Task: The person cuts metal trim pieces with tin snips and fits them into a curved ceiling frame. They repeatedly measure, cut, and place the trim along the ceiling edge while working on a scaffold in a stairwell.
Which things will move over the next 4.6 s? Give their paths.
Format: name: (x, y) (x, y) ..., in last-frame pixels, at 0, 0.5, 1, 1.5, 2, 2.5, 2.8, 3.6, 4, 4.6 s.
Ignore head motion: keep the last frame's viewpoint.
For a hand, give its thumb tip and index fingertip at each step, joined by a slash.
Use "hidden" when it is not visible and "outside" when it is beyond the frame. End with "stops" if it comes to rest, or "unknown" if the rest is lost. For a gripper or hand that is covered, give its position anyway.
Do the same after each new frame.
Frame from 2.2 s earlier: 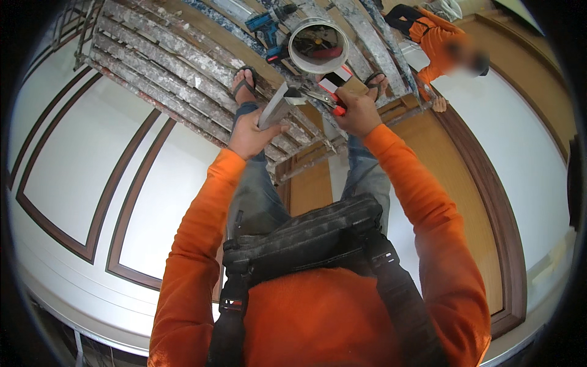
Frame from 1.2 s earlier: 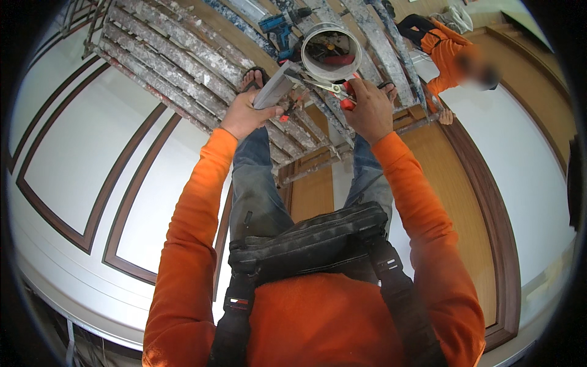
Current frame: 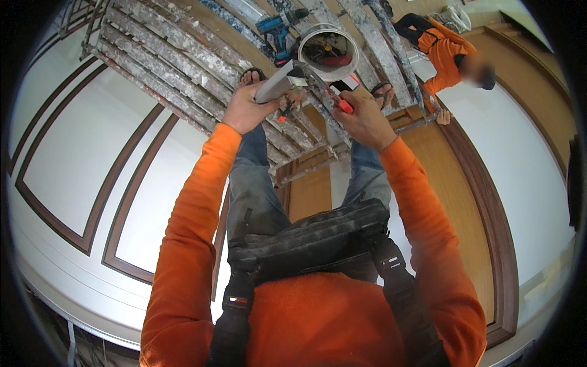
silver metal channel piece: (273, 86) (274, 100) (280, 97) (289, 89) (293, 86) (297, 77) (295, 72) (291, 73) (289, 84) (282, 67)
red-handled tin snips: (336, 99) (317, 137) (334, 101) (333, 112) (336, 108) (334, 99) (329, 90) (325, 85) (326, 82) (334, 87)
left hand: (282, 104)/(280, 91) (282, 112)/(283, 99) (297, 107)/(291, 102) (297, 95)/(292, 85) (297, 93)/(291, 86) (296, 86)/(295, 78) (299, 81)/(299, 71) (299, 86)/(290, 83) (308, 86)/(301, 87) (279, 79)/(275, 68)
right hand: (335, 111)/(342, 111) (316, 137)/(319, 153) (327, 108)/(328, 109) (329, 121)/(319, 124) (333, 120)/(322, 120) (326, 106)/(327, 114) (323, 96)/(318, 101) (316, 81)/(317, 95) (313, 82)/(307, 88) (329, 95)/(331, 96)

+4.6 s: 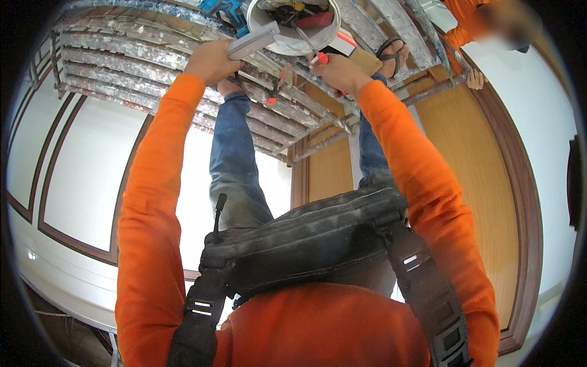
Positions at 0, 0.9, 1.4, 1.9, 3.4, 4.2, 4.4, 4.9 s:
silver metal channel piece: (242, 48) (250, 87) (246, 109) (248, 109) (264, 87) (282, 103) (279, 102) (263, 66)
red-handled tin snips: (319, 57) (291, 53) (326, 56) (302, 49) (320, 56) (306, 64) (305, 61) (379, 35)
left hand: (240, 65)/(234, 52) (275, 78)/(269, 69) (249, 73)/(255, 89) (265, 77)/(268, 89) (273, 85)/(276, 79) (293, 85)/(296, 87) (291, 83)/(294, 85) (266, 83)/(259, 67)
right hand: (313, 70)/(317, 70) (282, 59)/(276, 65) (323, 62)/(335, 50) (309, 56)/(323, 44) (315, 68)/(318, 59) (295, 74)/(298, 72) (294, 68)/(299, 72) (362, 32)/(393, 42)

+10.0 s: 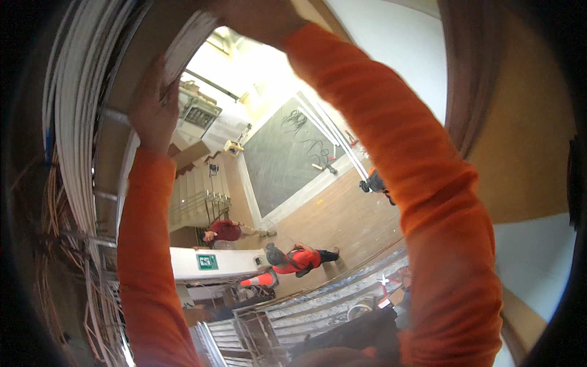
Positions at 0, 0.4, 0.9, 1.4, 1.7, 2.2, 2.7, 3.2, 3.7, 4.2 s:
silver metal channel piece: (197, 26) (195, 41) (207, 34) (221, 14) (226, 12) (198, 41) (199, 34) (205, 34) (197, 49) (201, 43)
left hand: (178, 82)/(162, 58) (178, 96)/(158, 77) (181, 90)/(162, 74) (193, 63)/(169, 52) (202, 46)/(184, 36) (184, 77)/(160, 64) (187, 80)/(159, 68) (188, 81)/(158, 69) (185, 87)/(163, 74) (178, 91)/(157, 76)
right hand: (216, 14)/(202, 5) (241, 3)/outside (237, 11)/(196, 12) outside outside (223, 28)/(192, 26) (219, 36)/(180, 38) (219, 41)/(182, 40) (214, 47)/(179, 43) (210, 48)/(174, 48)

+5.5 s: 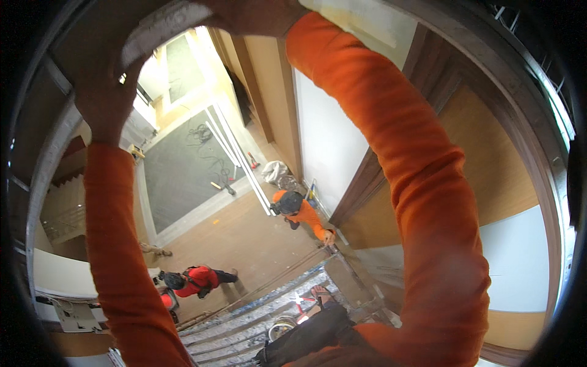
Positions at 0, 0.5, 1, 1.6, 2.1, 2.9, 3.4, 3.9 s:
silver metal channel piece: (183, 17) hidden hidden (223, 2) (241, 8) (230, 7) (220, 9) (155, 36)
left hand: (140, 60)/(122, 42) (158, 44)/(139, 16) unknown
right hand: (204, 24)/outside (218, 10)/outside (216, 9)/outside (227, 12)/outside (234, 24)/outside (260, 10)/outside (259, 7)/outside (254, 0)/outside

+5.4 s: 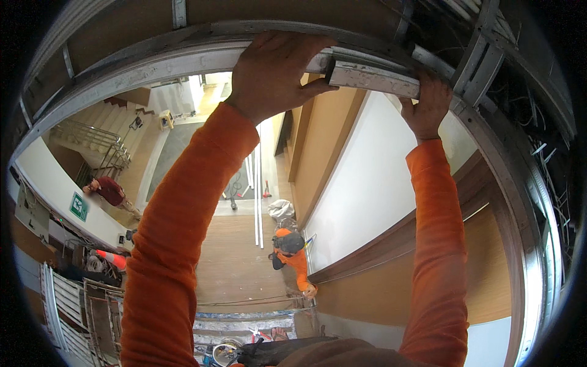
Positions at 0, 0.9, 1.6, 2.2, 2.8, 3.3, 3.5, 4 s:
silver metal channel piece: (385, 81) (259, 261) outside outside outside outside outside outside
left hand: (331, 83)/(332, 42) (266, 298)/(248, 269) outside outside outside outside outside outside/(193, 364)
right hand: (394, 93)/(415, 65) (286, 256)/(281, 241) outside outside outside outside (264, 347)/(271, 341) (257, 331)/(267, 320)

